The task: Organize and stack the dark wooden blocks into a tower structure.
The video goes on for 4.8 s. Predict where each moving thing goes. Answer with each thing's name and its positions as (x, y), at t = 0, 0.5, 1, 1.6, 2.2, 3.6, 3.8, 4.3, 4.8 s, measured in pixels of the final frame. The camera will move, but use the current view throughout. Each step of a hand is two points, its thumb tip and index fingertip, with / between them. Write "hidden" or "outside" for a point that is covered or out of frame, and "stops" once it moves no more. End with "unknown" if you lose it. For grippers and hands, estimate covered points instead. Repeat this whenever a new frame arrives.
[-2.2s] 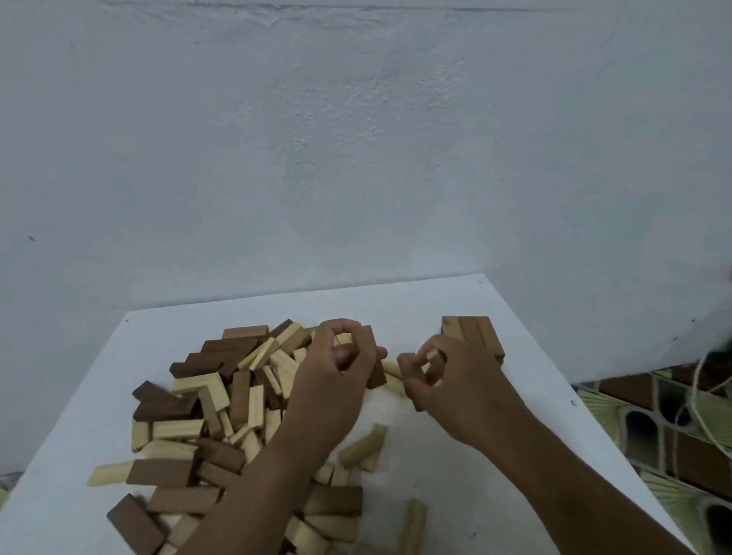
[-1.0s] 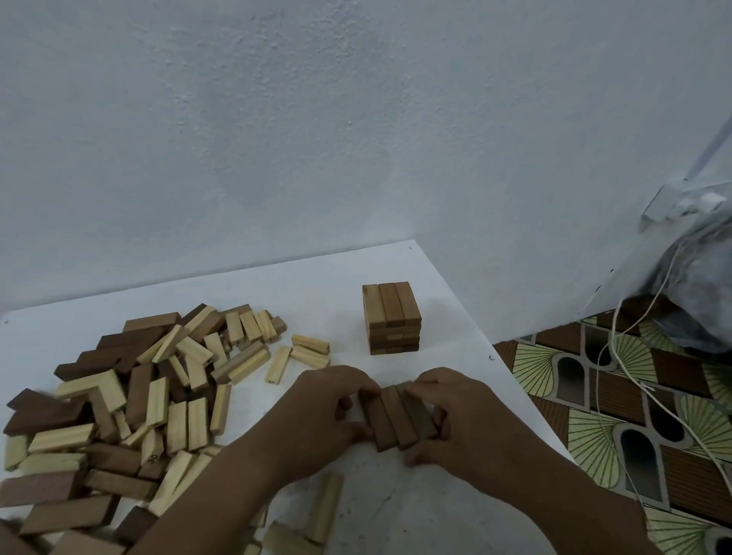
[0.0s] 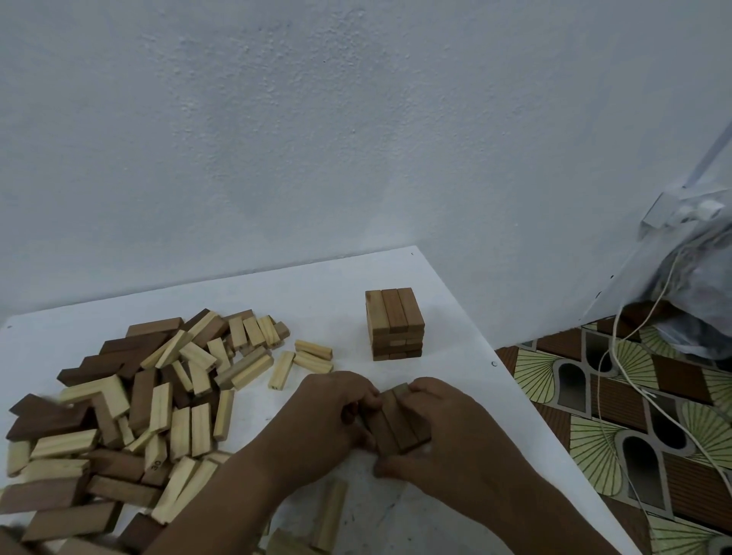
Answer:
brown wooden block: (380, 433) (392, 438) (397, 424) (399, 305) (397, 311) stops
brown wooden block: (398, 421) (396, 419) (397, 403) (397, 289) (395, 296) stops
brown wooden block: (414, 412) (399, 399) (397, 385) (395, 277) (392, 284) stops
left hand: (372, 428)/(384, 408) (369, 444)/(368, 431) (379, 444)/(373, 407) (384, 316)/(360, 269) (376, 324)/(353, 263) (369, 316)/(360, 280) (369, 316)/(360, 281) (336, 316)/(336, 281) (190, 429)/(221, 414)
right hand: (370, 465)/(385, 392) (402, 457)/(395, 399) (420, 446)/(421, 380) (424, 318)/(431, 275) (419, 298)/(426, 259) (414, 316)/(418, 278) (414, 316)/(418, 278) (408, 293)/(413, 253) (255, 433)/(240, 408)

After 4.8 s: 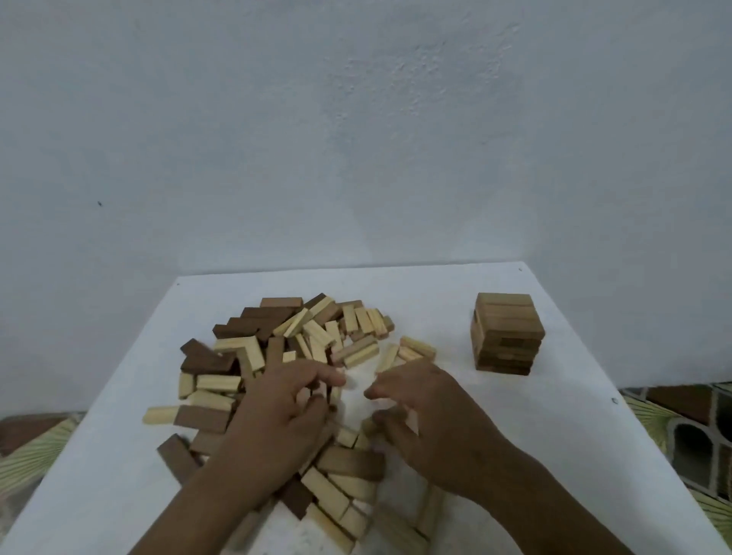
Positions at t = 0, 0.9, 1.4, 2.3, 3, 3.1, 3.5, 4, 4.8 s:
dark brown wooden block: (296, 497) (294, 490) (235, 414) (274, 369) (471, 411) (472, 410) (476, 417) (479, 425) (496, 365)
grayish tan wooden block: (353, 349) (353, 349) (353, 349) (358, 341) (503, 429) (503, 429) (503, 429) (498, 427) (517, 367)
brown wooden block: (351, 462) (402, 410) (365, 420) (381, 353) (547, 415) (551, 413) (534, 421) (523, 426) (545, 370)
left hand: (318, 394)/(348, 387) (284, 499)/(303, 478) (224, 404)/(252, 404) (262, 369)/(278, 348) (468, 397)/(476, 370) (471, 395)/(479, 369) (482, 423)/(491, 388) (496, 470)/(508, 388) (512, 405)/(514, 333)
right hand: (373, 411)/(359, 386) (386, 419)/(389, 406) (330, 414)/(328, 408) (366, 350)/(358, 334) (512, 413)/(533, 412) (532, 423)/(549, 416) (523, 412)/(527, 383) (509, 474)/(501, 388) (533, 408)/(540, 343)

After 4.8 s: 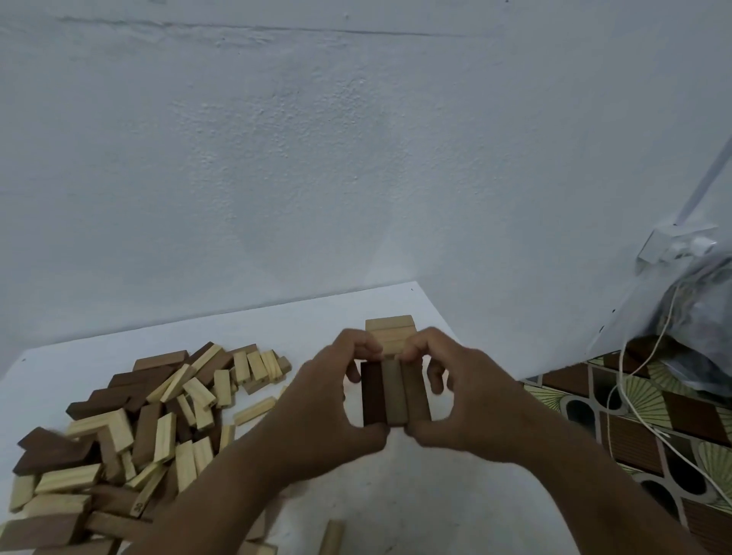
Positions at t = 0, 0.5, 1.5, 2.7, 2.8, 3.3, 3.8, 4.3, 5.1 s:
dark brown wooden block: (373, 392) (377, 317) (377, 331) stops
grayish tan wooden block: (393, 390) (395, 316) (394, 330) stops
brown wooden block: (415, 389) (413, 316) (411, 328) stops
orange-brown wooden block: hidden hidden hidden hidden hidden hidden (185, 331) (202, 350) (360, 431)
brown wooden block: hidden hidden hidden (240, 361) (240, 361) (240, 361) (240, 361) (252, 346) (391, 439)
grayish tan wooden block: hidden hidden hidden (267, 377) (267, 370) (286, 313) hidden hidden (417, 420)
left hand: (390, 429)/(384, 358) (397, 345)/(385, 282) (396, 355)/(382, 283) (244, 373)/(256, 351) (250, 377)/(255, 358) (253, 374)/(251, 359) (181, 339)/(183, 329) (205, 365)/(200, 354) (382, 429)/(371, 408)
right hand: (409, 429)/(407, 365) (409, 343)/(403, 295) (406, 354)/(391, 294) (278, 376)/(257, 353) (274, 370)/(257, 345) (286, 316)/(257, 307) (262, 344)/(246, 324) (268, 351)/(272, 352) (408, 422)/(406, 396)

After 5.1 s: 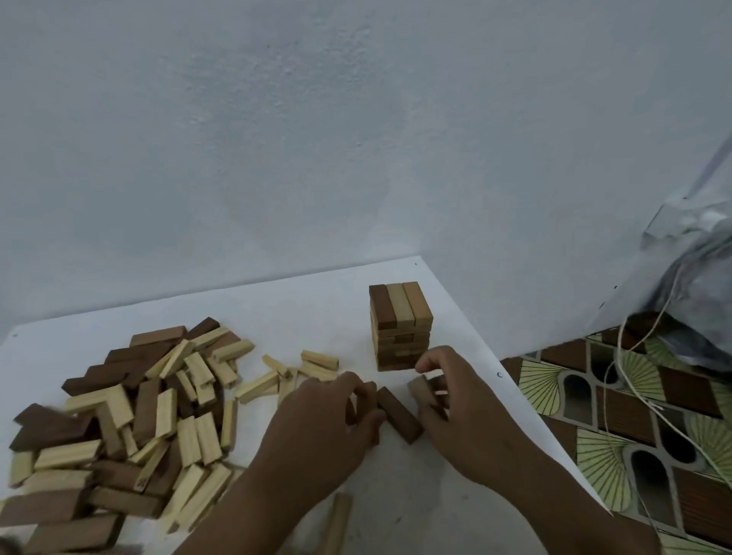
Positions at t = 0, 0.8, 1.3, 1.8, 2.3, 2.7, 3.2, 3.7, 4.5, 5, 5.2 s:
orange-brown wooden block: (367, 406) (377, 423) (377, 428) (377, 430) (376, 430) (383, 436) (389, 443) (411, 346) (404, 307) stops
brown wooden block: (399, 414) (396, 417) (395, 417) (393, 418) (392, 418) (395, 418) (389, 421) (409, 322) (400, 293) stops
grayish tan wooden block: (426, 396) (414, 409) (411, 409) (407, 405) (408, 408) (401, 400) (390, 403) (406, 305) (396, 281) stops
left hand: (389, 405)/(378, 384) (374, 413)/(385, 378) (371, 412)/(386, 382) (362, 410)/(382, 389) (363, 407)/(380, 392) (375, 422)/(378, 416) (372, 459)/(359, 433) (389, 365)/(356, 314) (388, 319)/(358, 287) (373, 328)/(337, 255) (292, 325)/(284, 276)
right hand: (416, 397)/(414, 372) (398, 448)/(398, 404) (398, 449)/(395, 415) (400, 448)/(395, 434) (378, 468)/(397, 435) (379, 462)/(402, 434) (404, 467)/(408, 427) (430, 363)/(452, 323) (427, 316)/(436, 283) (414, 305)/(423, 241) (355, 300)/(349, 253)

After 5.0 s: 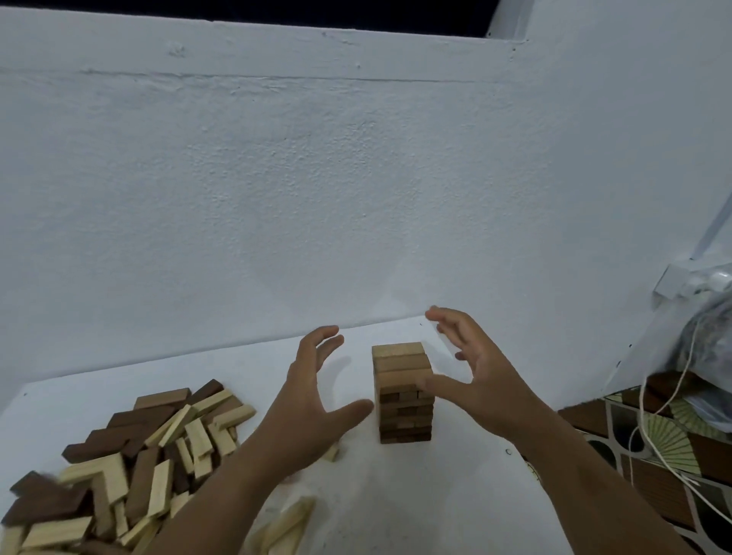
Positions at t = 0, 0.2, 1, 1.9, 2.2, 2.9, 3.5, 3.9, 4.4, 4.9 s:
dark brown wooden block: hidden hidden (152, 465) (155, 402) (158, 406) (274, 439) (360, 504) (369, 504) (367, 518) (367, 529)
reddish brown wooden block: hidden hidden hidden (229, 411) (238, 414) (303, 445) (400, 521) (400, 523) (388, 514) (387, 524)
dark brown wooden block: hidden hidden (218, 409) (238, 369) (255, 392) (346, 451) (424, 489) (417, 506) (409, 513) (409, 524)
left hand: (374, 402)/(340, 326) (293, 399)/(288, 350) (158, 466)/(166, 445) (153, 412)/(137, 387) (155, 418)/(146, 396) (276, 459)/(254, 421) (376, 515)/(372, 482) (370, 523)/(380, 488) outside/(376, 501) outside/(375, 525)
right hand: (415, 380)/(424, 315) (356, 377)/(351, 330) (234, 412)/(221, 419) (245, 379)/(234, 372) (245, 408)/(234, 407) (309, 461)/(323, 459) (416, 498)/(416, 480) outside/(397, 497) outside/(392, 522) outside/(397, 513)

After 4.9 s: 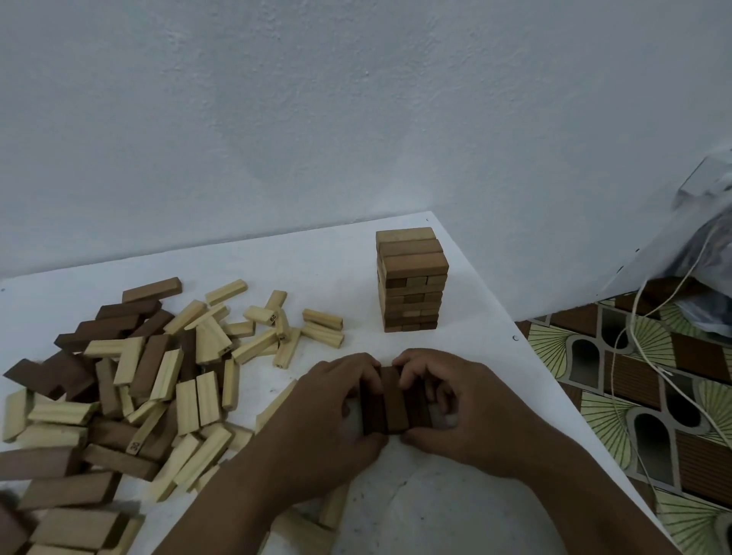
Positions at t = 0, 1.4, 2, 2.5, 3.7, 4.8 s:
dark brown wooden block: (373, 404) (391, 235) (391, 242) stops
reddish brown wooden block: (393, 399) (413, 233) stops
dark brown wooden block: (415, 399) (435, 231) (434, 238) stops
dark brown wooden block: (186, 354) hidden hidden hidden (221, 354) (242, 300)
left hand: (388, 438)/(381, 399) (412, 262)/(396, 195) (414, 272)/(398, 191) (343, 249)/(334, 174) (188, 351)/(187, 318) (186, 311)/(179, 341)
right hand: (403, 436)/(404, 389) (427, 263)/(424, 203) (426, 268)/(418, 207) (376, 232)/(381, 190) (199, 376)/(215, 345) (239, 294)/(223, 278)

